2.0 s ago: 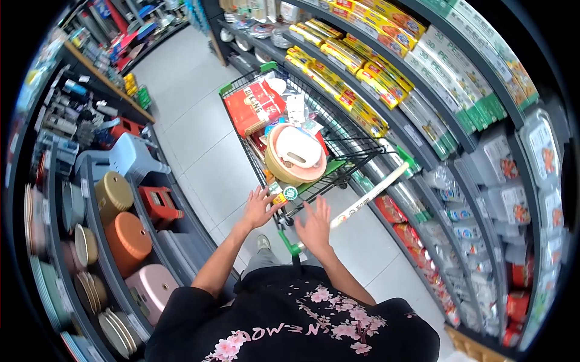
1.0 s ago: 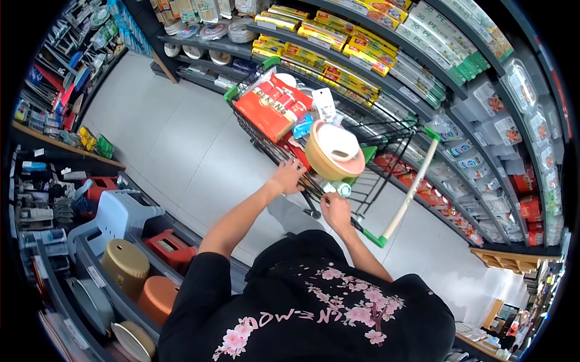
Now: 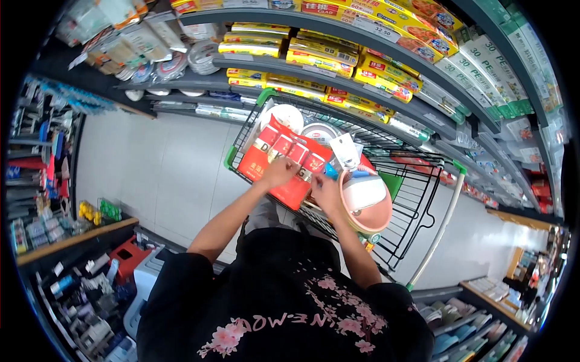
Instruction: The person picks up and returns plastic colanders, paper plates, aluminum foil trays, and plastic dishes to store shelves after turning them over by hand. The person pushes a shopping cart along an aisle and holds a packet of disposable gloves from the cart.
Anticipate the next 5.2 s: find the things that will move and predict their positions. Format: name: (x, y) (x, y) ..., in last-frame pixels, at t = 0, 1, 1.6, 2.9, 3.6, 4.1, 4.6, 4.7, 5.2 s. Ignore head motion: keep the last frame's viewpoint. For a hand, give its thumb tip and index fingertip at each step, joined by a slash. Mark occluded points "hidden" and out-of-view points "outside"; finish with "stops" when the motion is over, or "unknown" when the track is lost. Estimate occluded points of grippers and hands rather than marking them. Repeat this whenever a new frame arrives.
pack of white paper plates: (284, 119) (290, 112) (337, 105) (366, 220) (380, 239) (322, 203) (376, 179) (373, 182) (376, 185)
left hand: (298, 169)/(297, 168) (280, 108)/(276, 101) (296, 76)/(322, 45) (278, 151)/(325, 109) (279, 178)/(345, 143) (240, 164)/(276, 106) (294, 159)/(309, 134) (304, 158)/(315, 141) (306, 159)/(309, 159)
right hand: (316, 179)/(317, 177) (308, 125)/(312, 122) (381, 142)/(372, 134) (408, 240)/(430, 221) (423, 239)/(430, 230) (373, 221)/(389, 202) (401, 224)/(384, 218) (412, 221)/(386, 222) (428, 206)/(400, 204)

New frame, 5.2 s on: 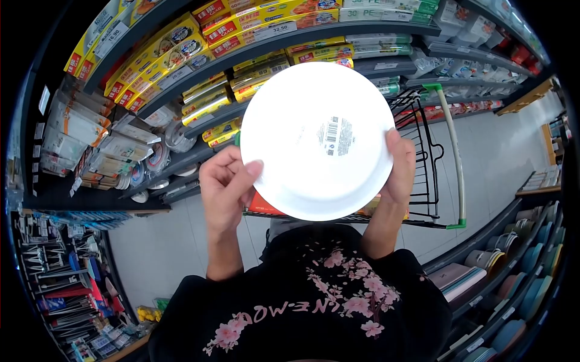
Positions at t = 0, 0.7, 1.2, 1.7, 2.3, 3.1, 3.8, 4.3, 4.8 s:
pack of white paper plates: (317, 141) (320, 106) (320, 120) (332, 122) (344, 166) (342, 149) (338, 153) (338, 150) (333, 148)
left hand: (246, 155)/(253, 155) (278, 143)/(233, 88) (287, 185)/(213, 106) (299, 193)/(218, 105) (296, 210)/(289, 145) (290, 209)/(267, 144) (283, 214)/(263, 145) (285, 208)/(261, 140) (281, 206)/(255, 139)
right hand: (391, 130)/(367, 146) (325, 180)/(324, 154) (321, 214)/(333, 161) (328, 220)/(339, 163) (431, 154)/(400, 129) (411, 191)/(396, 137) unknown

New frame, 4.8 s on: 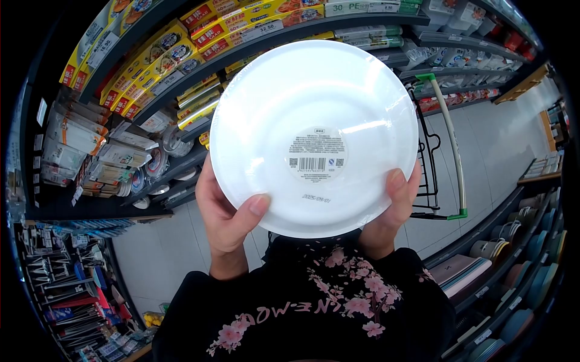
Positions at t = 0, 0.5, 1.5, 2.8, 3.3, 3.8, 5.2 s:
pack of white paper plates: (314, 138) (315, 139) (315, 163) (250, 183) (169, 236) (140, 265) (128, 202)
left hand: (264, 199)/(240, 135) (264, 200)/(242, 136) (234, 160)/(240, 128) (221, 208)/(212, 190) (141, 271)/(140, 258) (123, 295)/(125, 288) (115, 214)/(118, 213)
right hand: (395, 168)/(380, 129) (389, 174)/(372, 126) (380, 148)/(381, 129) (264, 155)/(262, 137) (154, 232)/(155, 218) (123, 265)/(124, 254) (119, 199)/(123, 195)

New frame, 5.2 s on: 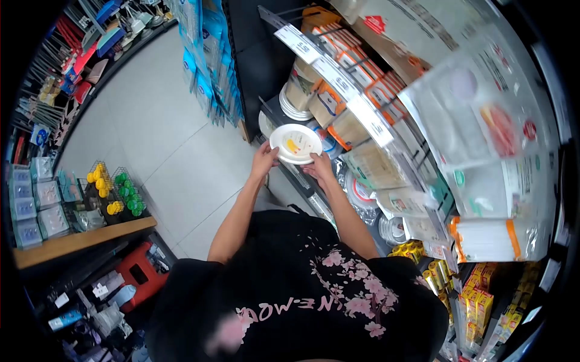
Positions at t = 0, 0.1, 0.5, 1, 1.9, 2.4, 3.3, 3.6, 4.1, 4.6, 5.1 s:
pack of white paper plates: (295, 144) (293, 136) (294, 117) (298, 103) (298, 99) (299, 105) (299, 105) (299, 105) hidden hidden hidden
left hand: (279, 148)/(275, 141) (276, 135)/(272, 131) (275, 103)/(273, 103) (282, 94)/(285, 97) (283, 94)/(286, 103) (298, 134)/(308, 122) (341, 353)/(382, 333) outside outside outside outside/(413, 350)
right hand: (313, 152)/(315, 150) (307, 144)/(309, 143) (302, 123)/(306, 124) (298, 118)/(303, 116) (294, 117)/(304, 114) (307, 134)/(310, 128) unknown

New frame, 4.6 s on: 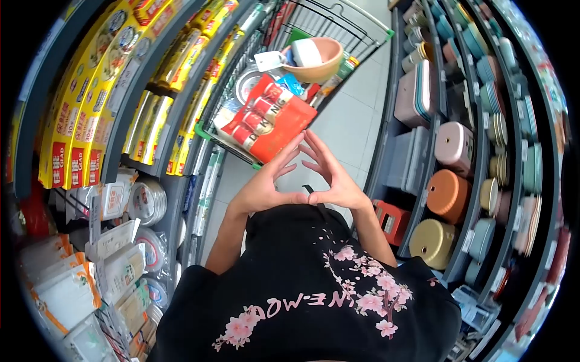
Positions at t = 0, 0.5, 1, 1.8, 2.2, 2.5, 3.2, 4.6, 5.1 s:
pack of round aluminum foil trays: (249, 86) (249, 86) (249, 86) (248, 78) (258, 63) (270, 46) (268, 79) (270, 80) (281, 80)
left hand: (309, 205)/(300, 136) (272, 166)/(247, 118) (264, 74)/(244, 72) (244, 98)/(237, 98) (245, 64)/(234, 64) (239, 48)/(222, 51) (235, 126)/(222, 118) (247, 145)/(230, 128) (264, 159)/(252, 144)
right hand: (311, 203)/(313, 133) (274, 168)/(255, 113) (254, 78)/(247, 76) (265, 70)/(259, 64) (277, 53)/(274, 45) (300, 35)/(294, 29) (309, 39)/(297, 47) (313, 45)/(306, 45) (324, 48)/(316, 40)

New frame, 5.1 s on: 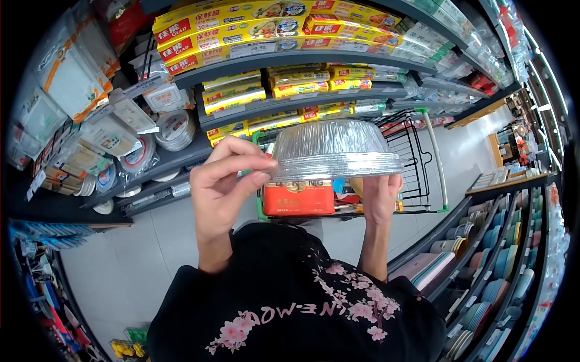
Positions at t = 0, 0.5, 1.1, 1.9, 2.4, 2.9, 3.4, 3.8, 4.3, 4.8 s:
pack of round aluminum foil trays: (333, 154) (307, 159) (317, 143) (314, 129) (309, 128) (307, 127) (308, 136) (307, 138) (299, 130) (299, 132)
left hand: (268, 179)/(272, 161) (238, 144)/(238, 128) (275, 159)/(248, 105) (265, 175)/(221, 94) (256, 156)/(223, 92) (257, 161)/(220, 93) (264, 156)/(225, 93) (263, 155)/(229, 96) (249, 160)/(210, 99) unknown
right hand: (383, 166)/(384, 156) (378, 169)/(371, 180) (399, 168)/(391, 168) (390, 185)/(387, 159) (397, 179)/(386, 153) (396, 180)/(382, 155) (396, 191)/(374, 165) (393, 193)/(374, 164) (389, 181)/(373, 158) (375, 190)/(373, 161)

